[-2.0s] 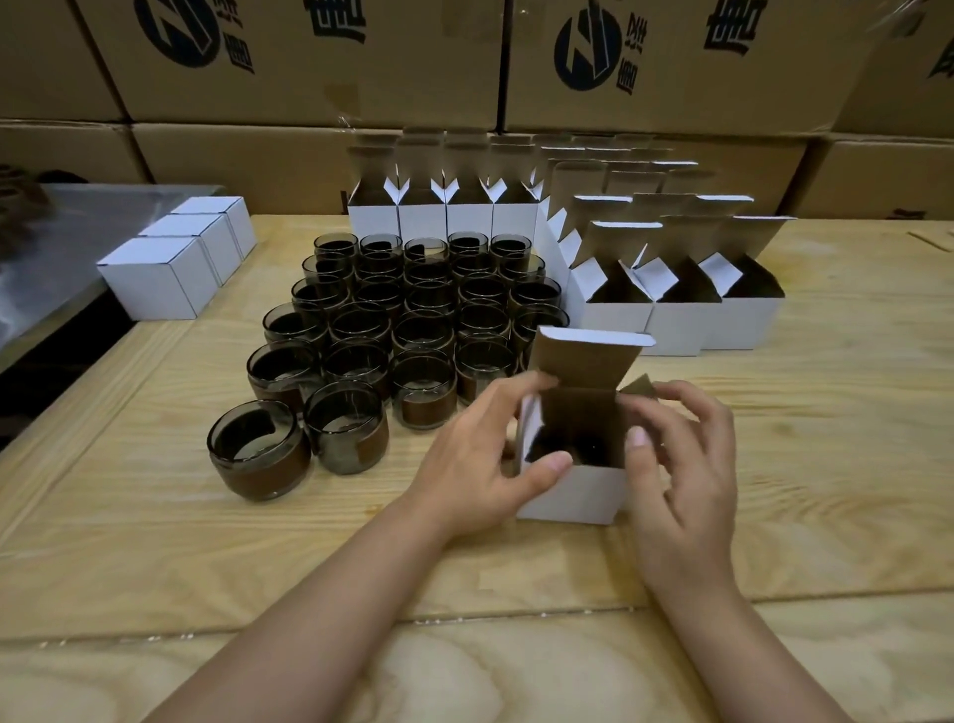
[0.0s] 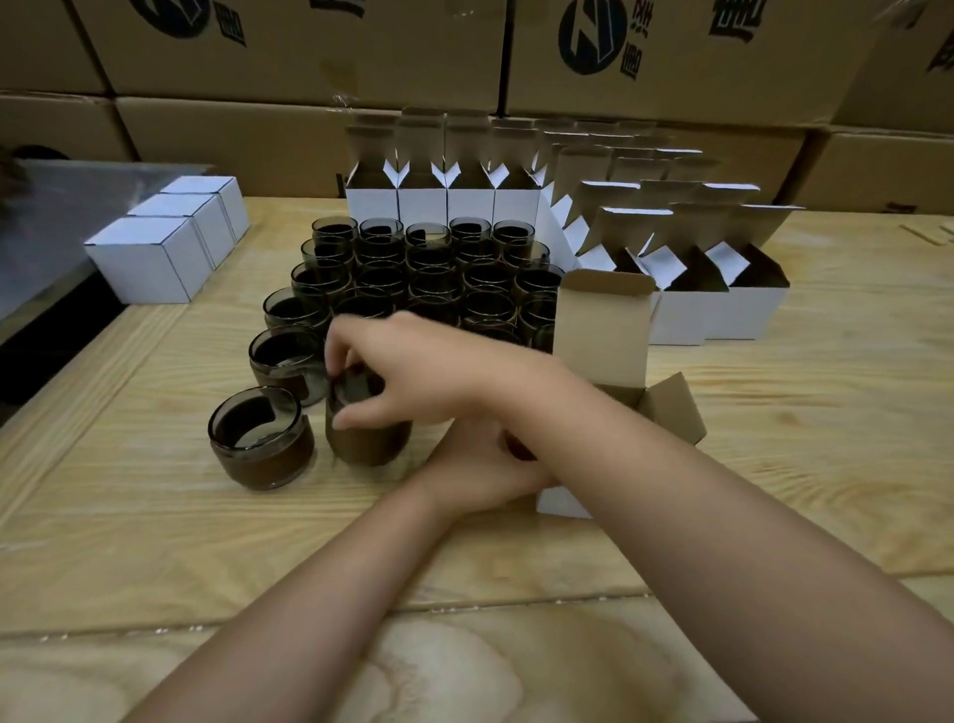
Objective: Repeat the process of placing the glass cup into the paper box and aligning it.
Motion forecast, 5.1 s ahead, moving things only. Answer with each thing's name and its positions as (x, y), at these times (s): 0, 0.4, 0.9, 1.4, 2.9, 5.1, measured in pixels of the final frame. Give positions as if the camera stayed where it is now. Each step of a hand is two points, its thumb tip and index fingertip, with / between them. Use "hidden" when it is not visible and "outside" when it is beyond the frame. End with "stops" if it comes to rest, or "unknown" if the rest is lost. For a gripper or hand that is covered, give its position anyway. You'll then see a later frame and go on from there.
white paper box: (584, 470) (591, 447) (596, 457) (594, 460) (593, 431) hidden
glass cup with brown sleeve: (368, 420) (536, 330) (583, 407) (571, 415) hidden hidden
left hand: (557, 459)/(539, 434) (580, 442)/(551, 358) (577, 440)/(546, 343) (578, 442)/(545, 338) (576, 437)/(524, 380) unknown
right hand: (332, 420)/(332, 371) (495, 286)/(496, 269) (532, 409)/(551, 371) (542, 388)/(541, 381) (624, 416)/(612, 394) (628, 385)/(590, 387)

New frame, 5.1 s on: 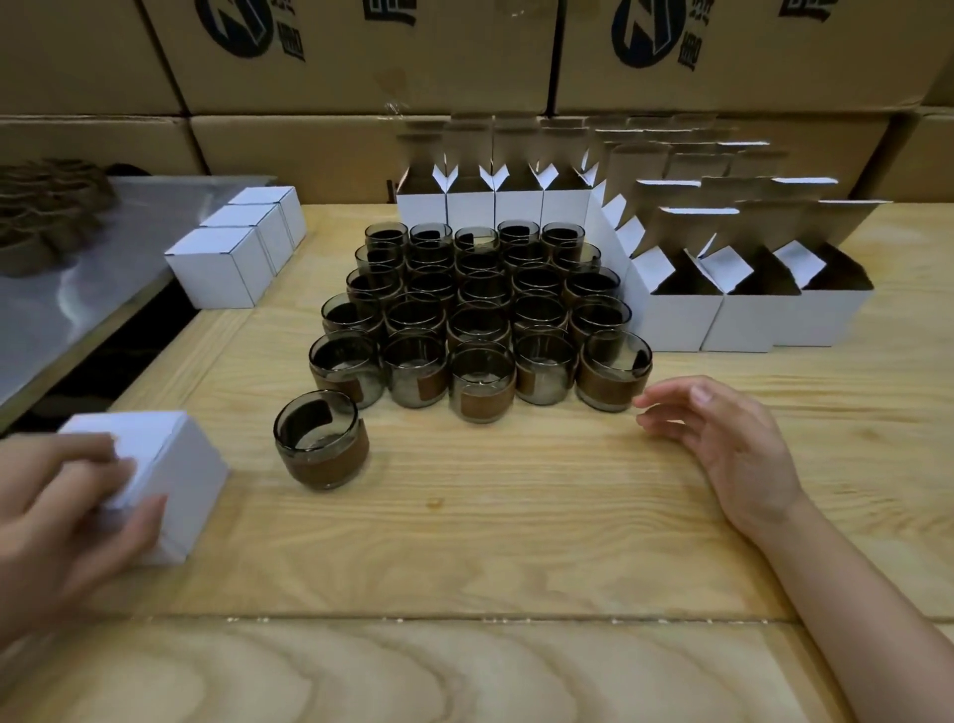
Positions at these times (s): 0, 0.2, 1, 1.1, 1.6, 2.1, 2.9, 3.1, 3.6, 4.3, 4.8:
white paper box: hidden (142, 393) (227, 268) (227, 282) stops
white paper box: (674, 310) (674, 310) (674, 310) (674, 310) (674, 310) (671, 306) (654, 432) (622, 443) (633, 449) (633, 455) (634, 457)
right hand: (689, 395)/(646, 396) (688, 397)/(642, 399) (674, 399)/(635, 402) (664, 400)/(634, 401) (652, 400)/(634, 401) (688, 313)/(675, 281) (676, 447)/(663, 426) (642, 460)/(626, 452) (717, 397)/(690, 375) (688, 380)/(632, 338) (501, 358)/(489, 352)

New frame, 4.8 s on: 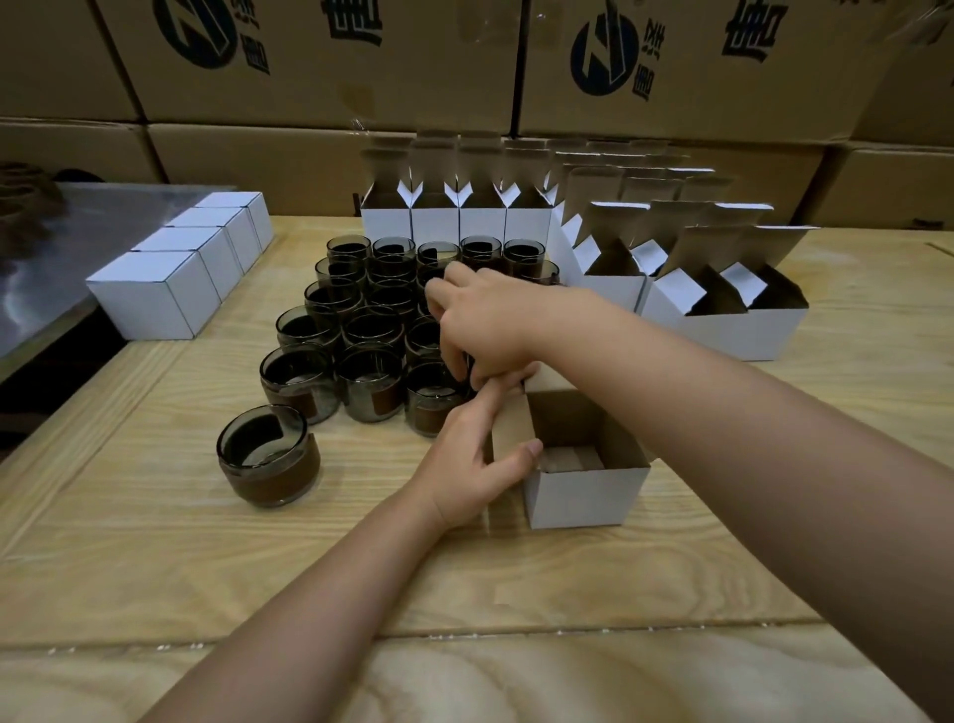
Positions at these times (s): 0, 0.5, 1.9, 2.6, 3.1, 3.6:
glass cup with brown sleeve: (434, 397) (427, 400) (582, 438) hidden hidden hidden
left hand: (540, 434)/(541, 360) (538, 434)/(541, 369) (539, 436)/(542, 361) (594, 476)/(567, 380) (587, 476)/(572, 397) (579, 471)/(516, 420)
right hand: (456, 373)/(445, 367) (421, 406)/(433, 405) (692, 298)/(669, 260) (592, 416)/(601, 353) (608, 437)/(614, 408) (598, 450)/(609, 426)

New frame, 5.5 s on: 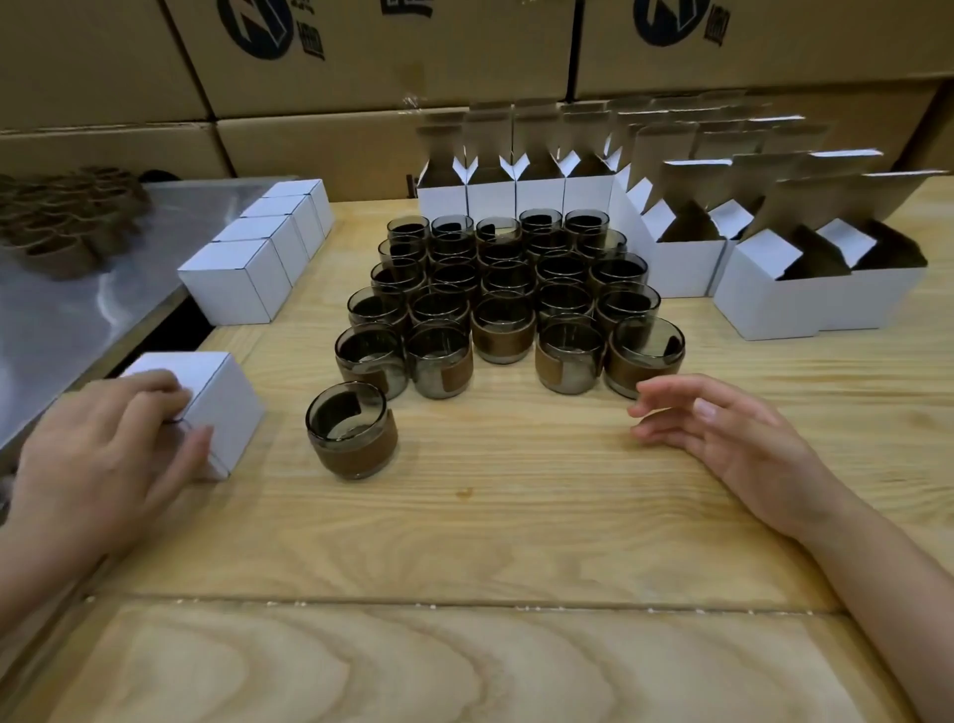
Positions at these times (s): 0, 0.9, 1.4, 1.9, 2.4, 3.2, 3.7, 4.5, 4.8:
white paper box: (194, 411) (239, 313) stops
white paper box: (772, 292) (772, 292) (772, 292) (771, 291) (799, 367) (677, 454) (670, 447) (654, 434) (655, 433)
glass cup with brown sleeve: (644, 356) (644, 356) (644, 356) (644, 356) (644, 356) hidden hidden (731, 330) (732, 281)
left hand: (198, 419)/(173, 398) (228, 290)/(235, 259) (596, 430)/(596, 433) (593, 422)/(597, 426) (617, 435)/(620, 420) (673, 479)/(637, 357) (655, 470)/(588, 379) (641, 460)/(594, 332) (642, 457)/(593, 331)
right hand: (690, 409)/(640, 392) (688, 402)/(638, 388) (686, 403)/(644, 389) (776, 300)/(799, 243) (777, 349)/(788, 363) (743, 378)/(727, 385) (742, 348)/(726, 317) (727, 318)/(749, 326) (748, 253)/(767, 275)

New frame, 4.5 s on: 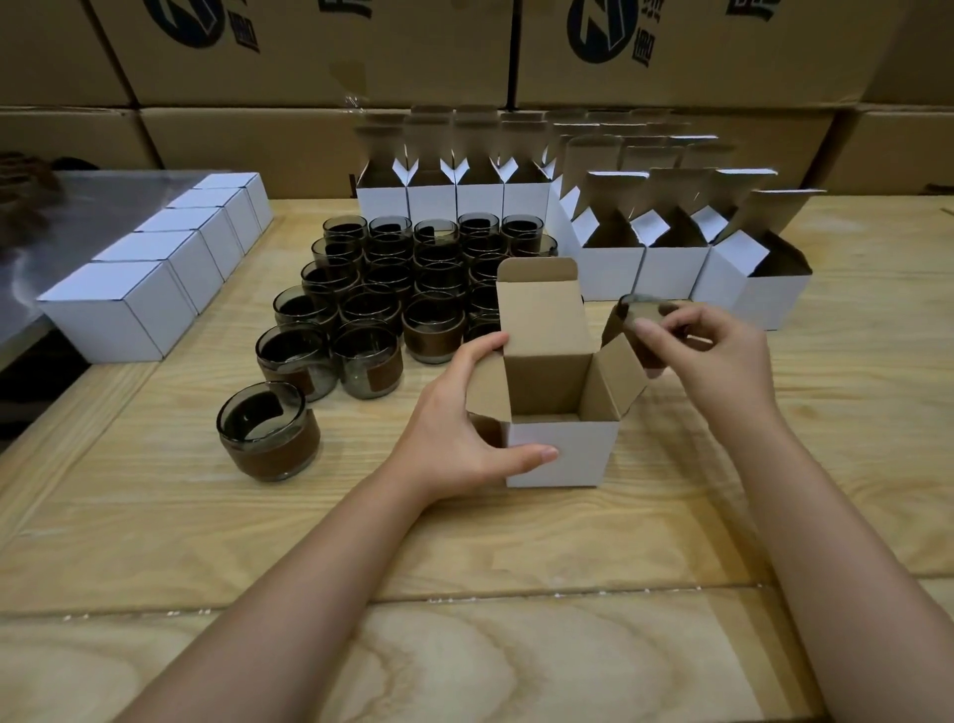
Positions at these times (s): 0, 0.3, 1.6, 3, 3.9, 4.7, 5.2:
white paper box: (118, 310) (118, 310) (118, 310) (118, 310) (413, 512) (183, 372) (114, 330)
white paper box: (559, 429) (561, 428) (560, 430) (549, 408) (97, 329) stops
glass cup with brown sleeve: (641, 331) (631, 285) (554, 398) hidden hidden hidden hidden
left hand: (553, 455)/(513, 332) (554, 452)/(513, 331) (557, 453)/(509, 322) (552, 434)/(514, 354) (443, 520)/(398, 484) unknown
right hand: (636, 320)/(656, 328) (641, 259)/(659, 279) (622, 350)/(615, 306) (572, 397)/(572, 395) (607, 366)/(562, 363) (578, 387)/(543, 384) (574, 378)/(554, 378)

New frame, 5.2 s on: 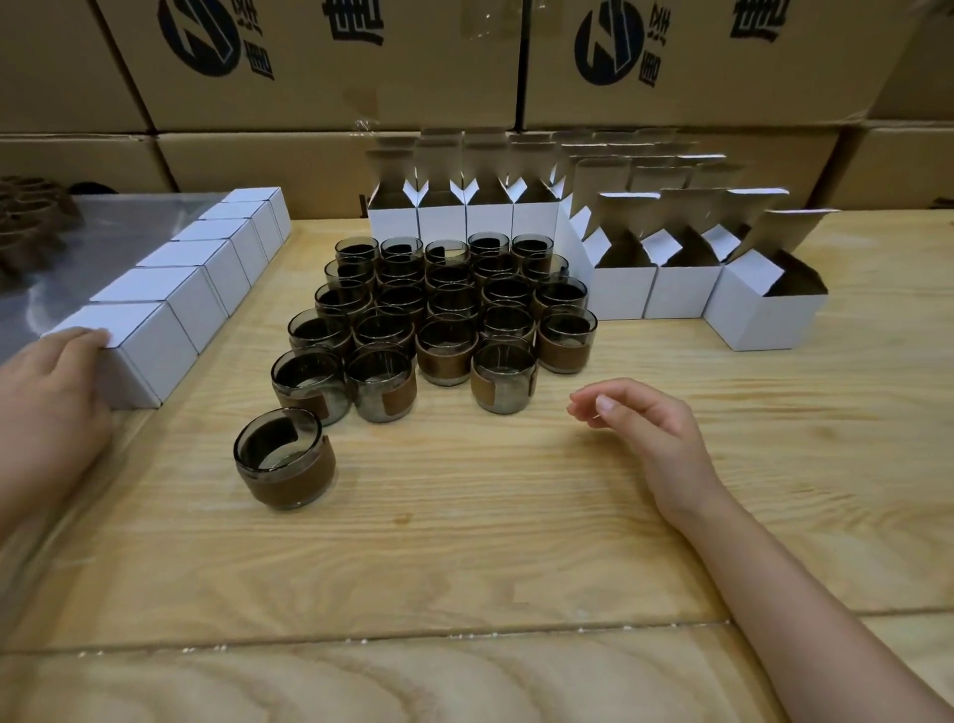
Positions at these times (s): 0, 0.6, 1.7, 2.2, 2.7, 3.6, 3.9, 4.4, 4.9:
white paper box: (131, 353) (168, 307) stops
white paper box: (766, 304) (757, 302) (599, 435) (594, 453) (621, 470) (623, 474) stops
glass cup with brown sleeve: (504, 376) (504, 376) (504, 376) (504, 376) (504, 376) (504, 376) (504, 376) (489, 387) (484, 385)
left hand: (122, 382)/(120, 336) (540, 433)/(549, 432) (576, 429)/(573, 357) (547, 423)/(572, 360) (542, 455)/(542, 401) (603, 481)/(581, 373) stops
right hand: (591, 401)/(571, 402) (760, 306)/(797, 294) (562, 431)/(580, 435) (664, 410)/(643, 368) (686, 425)/(647, 352) (531, 332)/(514, 313) (454, 340)/(527, 342) (494, 381)/(504, 347) (457, 378)/(481, 339)

